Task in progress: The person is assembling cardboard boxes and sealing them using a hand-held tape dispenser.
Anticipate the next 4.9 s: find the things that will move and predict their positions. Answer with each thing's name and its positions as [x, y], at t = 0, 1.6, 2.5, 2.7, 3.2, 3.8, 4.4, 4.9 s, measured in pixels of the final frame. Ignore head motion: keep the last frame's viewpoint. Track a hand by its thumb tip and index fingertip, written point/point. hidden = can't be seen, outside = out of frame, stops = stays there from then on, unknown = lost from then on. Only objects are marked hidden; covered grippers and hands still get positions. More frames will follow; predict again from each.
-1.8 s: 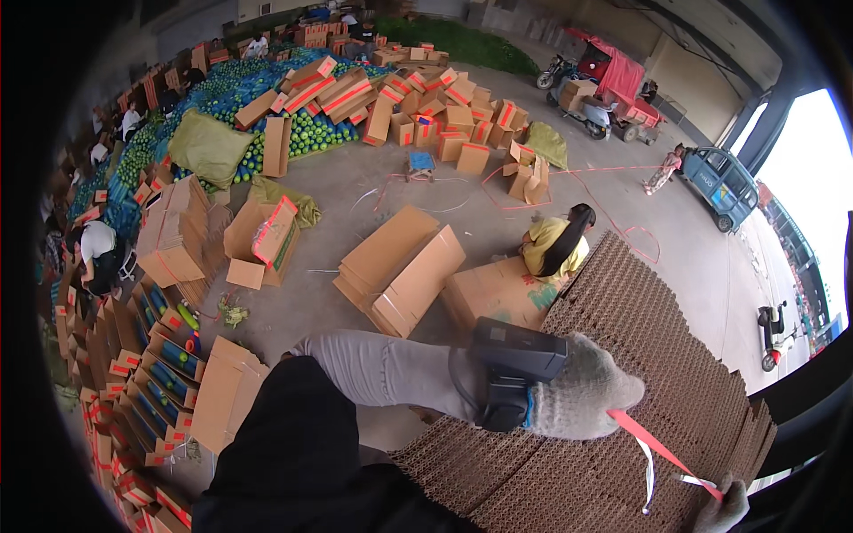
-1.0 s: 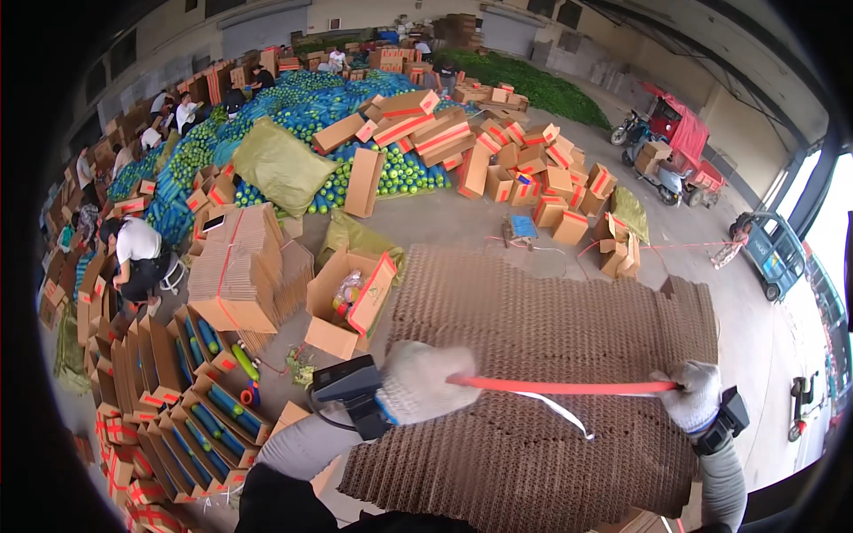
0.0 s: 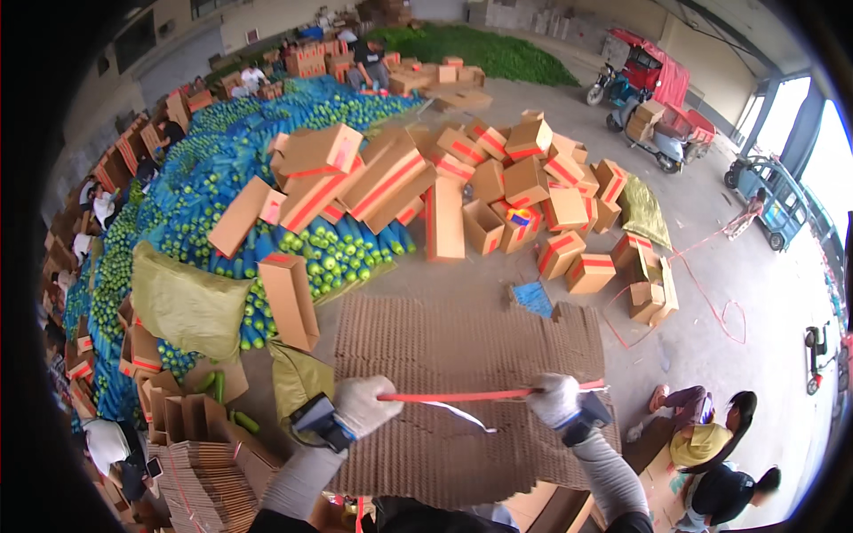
bundle of flattened cardboard boxes: [469, 393] [395, 314] [407, 325] [419, 308] [415, 316] stops
red plastic strap: [460, 396] [389, 307] [401, 324] [410, 306] [422, 302] stops
white plastic strap: [460, 414] [418, 319] stops
small folding stool with blue seat: [530, 298] [530, 298] [530, 298] [530, 298] [530, 298] [493, 300] [480, 303] [503, 294]
left hand: [396, 393]/[385, 389] [448, 317]/[443, 317] [425, 328]/[426, 333] [426, 306]/[426, 316] [475, 297]/[468, 293] [485, 361]/[485, 361] [513, 320]/[513, 325] [541, 324]/[539, 329]
right hand: [520, 381]/[531, 383] [448, 306]/[448, 304] [503, 240]/[499, 239] [524, 202]/[522, 198] [508, 263]/[504, 264] [474, 275]/[470, 277] [469, 278]/[469, 278] [487, 293]/[487, 290]

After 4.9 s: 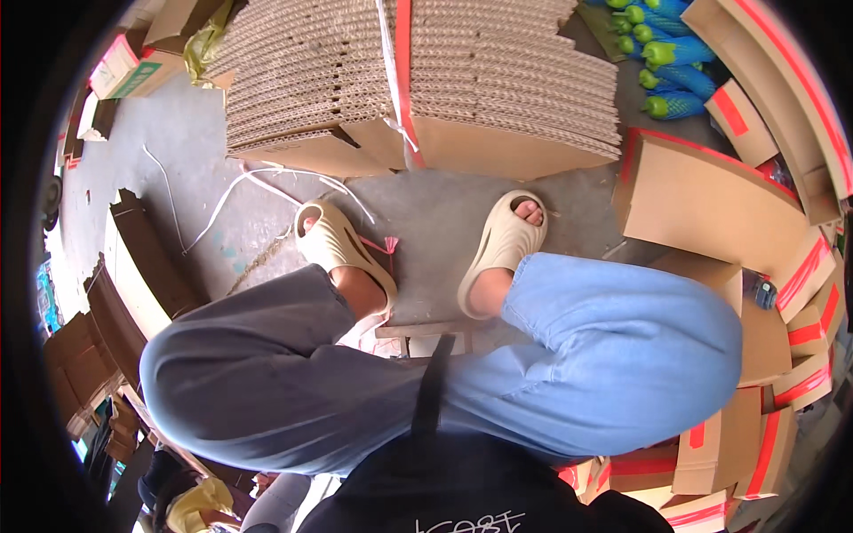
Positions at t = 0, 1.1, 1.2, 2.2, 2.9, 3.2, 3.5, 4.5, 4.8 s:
white plastic strap: [389, 67] hidden hidden outside outside [498, 155] [373, 258] [261, 391] [261, 391]
orange and blue tape dispenser: hidden [663, 387] [663, 387] [757, 356] outside hidden [559, 12] outside [628, 82]
left hand: [366, 392]/[368, 376] [120, 196]/[134, 189] [108, 188]/[120, 182] [421, 47]/[420, 47] [456, 61]/[457, 60] [479, 161]/[481, 157] [336, 288]/[338, 279] [225, 380]/[216, 369] [417, 39]/[379, 31]
right hand: [445, 272]/[465, 273] [546, 375]/[546, 370] [555, 364]/[553, 358] [726, 364]/[745, 350] [510, 1]/outside unknown

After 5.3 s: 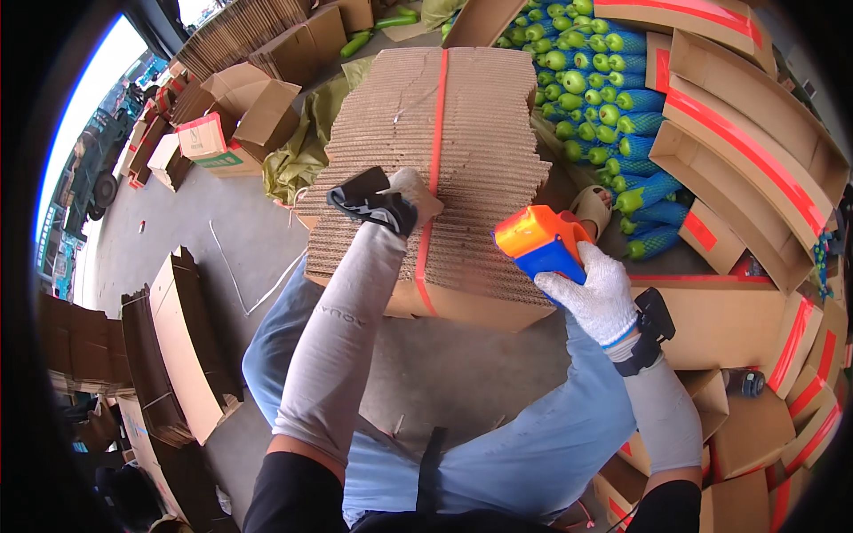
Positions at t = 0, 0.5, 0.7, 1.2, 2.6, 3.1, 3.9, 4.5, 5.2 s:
red plastic strap: [436, 160] [432, 161] [423, 159] [429, 153] [408, 160] [402, 155] [406, 149] [405, 153] [401, 156]
orange and blue tape dispenser: [544, 245] [545, 254] [545, 199] [487, 154] [485, 155] [472, 175] stops
left hand: [435, 207]/[418, 208] [445, 197]/[451, 205] [437, 197]/[442, 210] [444, 198]/[452, 199] [422, 198]/[431, 212] [419, 199]/[431, 212] [417, 193]/[425, 210] stops
right hand: [541, 279]/[567, 263] [535, 286]/[566, 263] [533, 241]/[566, 210] [491, 196]/[508, 154] [480, 196]/[517, 159] [468, 211]/[498, 181] [457, 209]/[493, 175] [459, 198]/[497, 166] [455, 207]/[489, 170]

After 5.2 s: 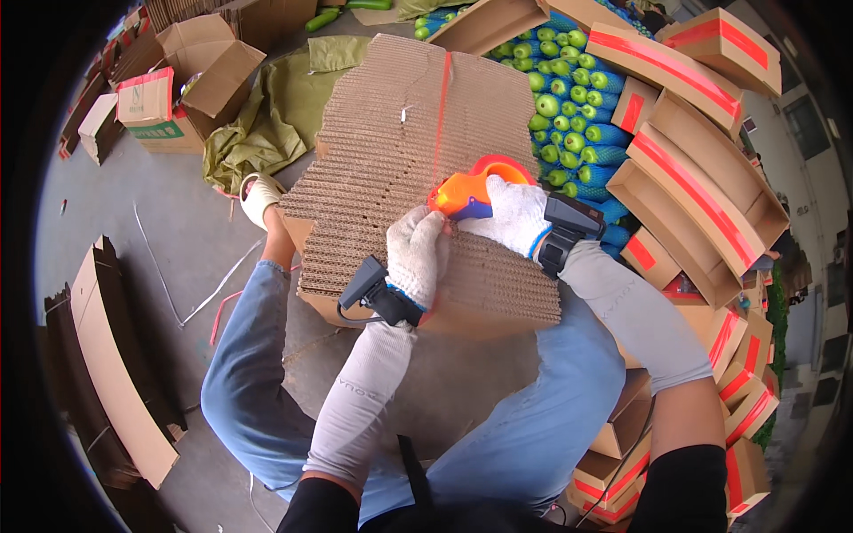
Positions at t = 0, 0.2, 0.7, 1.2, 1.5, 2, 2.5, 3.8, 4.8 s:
red plastic strap: [437, 167] [429, 168] [434, 155] [429, 159] [438, 157] [440, 149] [443, 153] [413, 408] [304, 462]
left hand: [439, 214]/[446, 231] [432, 214]/[439, 231] [432, 206]/[443, 222] [437, 204]/[444, 218] [438, 203]/[445, 219] [440, 207]/[447, 223] [442, 209]/[453, 226] [405, 426]/[414, 435] outside
right hand: [461, 223]/[494, 190] [457, 224]/[489, 192] [456, 217]/[491, 189] [465, 214]/[497, 186] [459, 218]/[491, 193] [479, 208]/[505, 186] [461, 219]/[493, 194] [398, 343]/[403, 336] [347, 379]/[346, 373]

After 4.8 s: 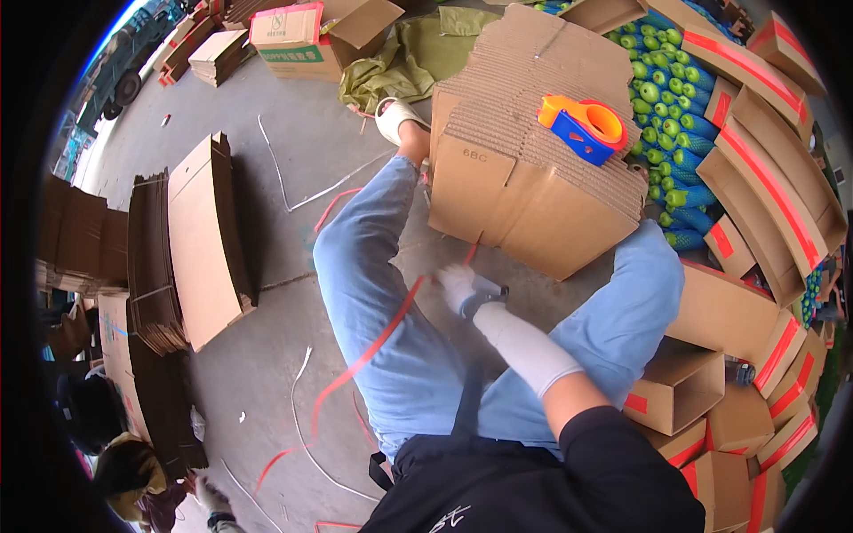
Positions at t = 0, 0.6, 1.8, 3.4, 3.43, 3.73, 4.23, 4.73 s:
red plastic strap: [367, 353] [531, 380] hidden hidden hidden hidden hidden hidden
single cardboard box: hidden hidden hidden [488, 237] [485, 235] [500, 264] [527, 298] [526, 311]
left hand: [195, 467]/[202, 469] [516, 357]/[535, 357] [301, 470]/[298, 465] [435, 204]/[423, 188] [433, 208]/[420, 192] [421, 253]/[417, 230] [491, 287]/[481, 258] [478, 353]/[477, 292]
right hand: [441, 283]/[441, 278] [644, 313]/[623, 358] [506, 284]/[501, 276] [565, 277]/[569, 273] [561, 277]/[570, 276] [570, 268]/[579, 272] [570, 313]/[602, 296] [550, 349]/[577, 308]

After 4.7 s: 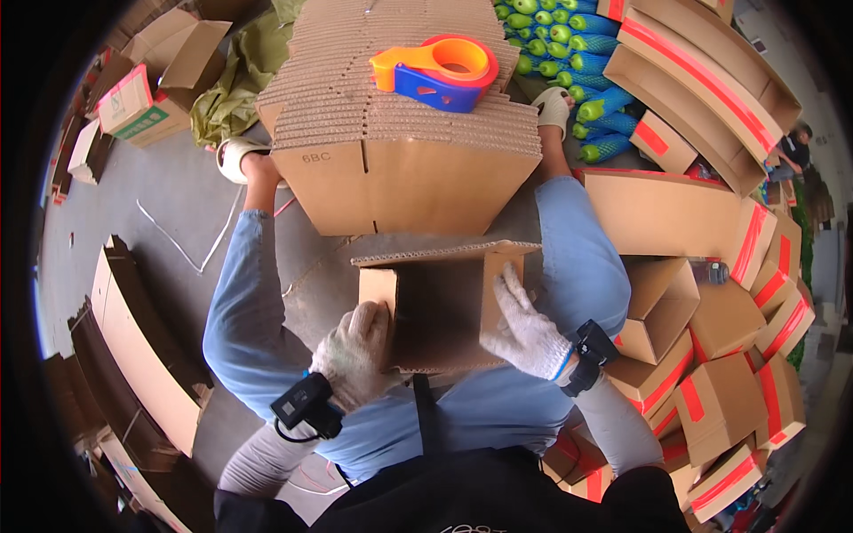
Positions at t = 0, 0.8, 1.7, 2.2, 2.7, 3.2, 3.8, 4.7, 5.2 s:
orange and blue tape dispenser: [437, 73] [437, 73] [461, 140] [501, 284] [497, 284] [462, 289] [567, 310] [512, 306] [514, 297]
single cardboard box: [443, 309] [439, 290] [454, 285] [438, 291] [439, 291] [459, 283] [468, 290] [401, 298] [412, 287]
left hand: [409, 375]/[381, 312] [410, 284]/[371, 236] [445, 288]/[426, 243] [424, 282]/[446, 263] [388, 262]/[411, 262] [387, 268]/[350, 269] [409, 269]/[385, 242] [324, 265]/[314, 250] [356, 260]/[353, 248]
right hand: [484, 341]/[501, 280] [472, 296]/[489, 245] [487, 145]/[483, 151] [525, 298]/[523, 286] [518, 299]/[521, 287] [481, 294]/[485, 288] [578, 319]/[587, 306] [513, 312]/[534, 303] [495, 268]/[496, 270]

